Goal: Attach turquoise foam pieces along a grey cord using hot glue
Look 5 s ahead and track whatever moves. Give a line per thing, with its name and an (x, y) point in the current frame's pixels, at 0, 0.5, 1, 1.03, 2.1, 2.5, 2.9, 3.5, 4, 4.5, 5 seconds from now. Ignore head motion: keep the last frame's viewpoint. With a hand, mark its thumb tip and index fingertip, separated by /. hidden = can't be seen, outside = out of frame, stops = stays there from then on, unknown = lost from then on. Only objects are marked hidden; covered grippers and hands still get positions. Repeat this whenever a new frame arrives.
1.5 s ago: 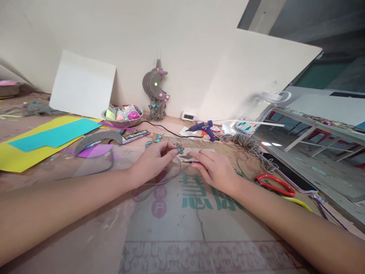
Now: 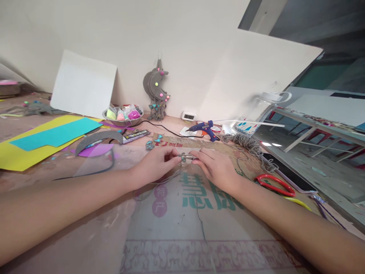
small pink thread snips: (192, 158) (193, 156) (192, 155) (192, 155) (193, 156) (198, 163) (200, 163) (199, 164) (201, 162) stops
left hand: (181, 158)/(178, 164) (181, 157)/(180, 161) (181, 155)/(180, 160) (181, 155)/(179, 160) (180, 153)/(177, 160) (182, 158)/(179, 166) (184, 164)/(183, 154) (179, 162)/(178, 168) (182, 156)/(180, 157) (167, 146)/(167, 153) (179, 151)/(183, 143)
right hand: (194, 162)/(191, 154) (195, 161)/(192, 151) (195, 161)/(192, 153) (195, 161)/(192, 153) (196, 161)/(193, 152) (190, 165)/(187, 163) (189, 162)/(189, 168) (194, 166)/(189, 166) (195, 165)/(190, 165) stops

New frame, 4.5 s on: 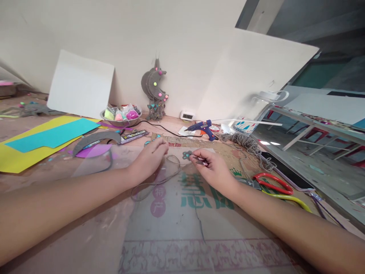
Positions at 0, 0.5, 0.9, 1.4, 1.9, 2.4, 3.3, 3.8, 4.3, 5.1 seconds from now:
twine-wrapped turquoise star: (186, 155) (186, 156) (184, 160) (182, 164) (182, 162) (184, 159) (182, 155) (183, 155) (184, 155) (182, 160)
small pink thread snips: (201, 161) (201, 161) (200, 164) (199, 167) (200, 165) (201, 161) (204, 155) (221, 157) hidden (200, 157)
left hand: (165, 146)/(165, 153) (177, 151)/(181, 143) (181, 160)/(180, 161) (181, 161)/(182, 163) (181, 155)/(183, 162) (179, 161)/(178, 163) (179, 156)/(179, 159) stops
right hand: (193, 161)/(191, 163) (192, 162)/(190, 163) (193, 167)/(187, 164) (193, 169)/(185, 166) (195, 168)/(187, 165) (193, 163)/(188, 157) (195, 152)/(193, 152) unknown

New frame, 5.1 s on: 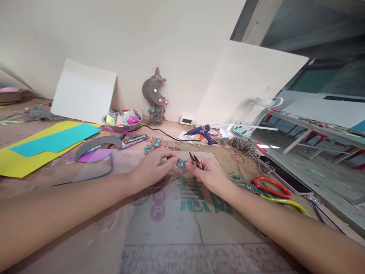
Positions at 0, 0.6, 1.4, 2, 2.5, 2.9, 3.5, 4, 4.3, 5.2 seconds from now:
small pink thread snips: (197, 162) (196, 162) (195, 162) (195, 162) (206, 146) (213, 153) stops
turquoise foam star: (156, 145) (156, 145) (156, 145) (156, 145) (163, 152) (169, 147) (176, 165) (176, 163) (173, 154) (176, 156)
grey cord: (169, 182) (169, 182) (169, 182) (169, 182) (169, 182) (169, 182) (178, 179) (188, 173) (210, 176) (193, 162)
left hand: (177, 159)/(178, 165) (178, 160)/(176, 168) (163, 152)/(169, 152) (155, 146)/(155, 149) (164, 154)/(164, 152) (169, 146)/(167, 150) (175, 162)/(173, 167) (175, 160)/(173, 165) (173, 153)/(171, 157) (174, 157)/(172, 159)
right hand: (184, 163)/(189, 172) (185, 163)/(187, 168) (184, 162)/(186, 170) (184, 162)/(184, 168) (207, 151)/(203, 144) (205, 153)/(199, 152) (195, 164)/(191, 167) (199, 148)/(199, 148) (219, 139)/(215, 130) (234, 146)/(225, 145)

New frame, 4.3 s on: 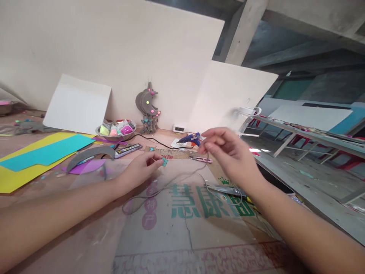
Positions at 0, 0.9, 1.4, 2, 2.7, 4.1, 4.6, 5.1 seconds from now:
grey cord: (181, 180) (183, 169) (184, 169) (165, 186) stops
blue hot glue gun: (192, 139) (192, 139) (192, 139) (192, 139) (192, 139) (200, 161) (196, 168) (195, 169)
right hand: (202, 147)/(199, 139) (221, 152)/(214, 151) (224, 149)/(221, 150) (200, 161)/(194, 161) (203, 148)/(203, 142) (193, 168)/(193, 171) (188, 174)/(192, 176) (188, 175)/(190, 177)

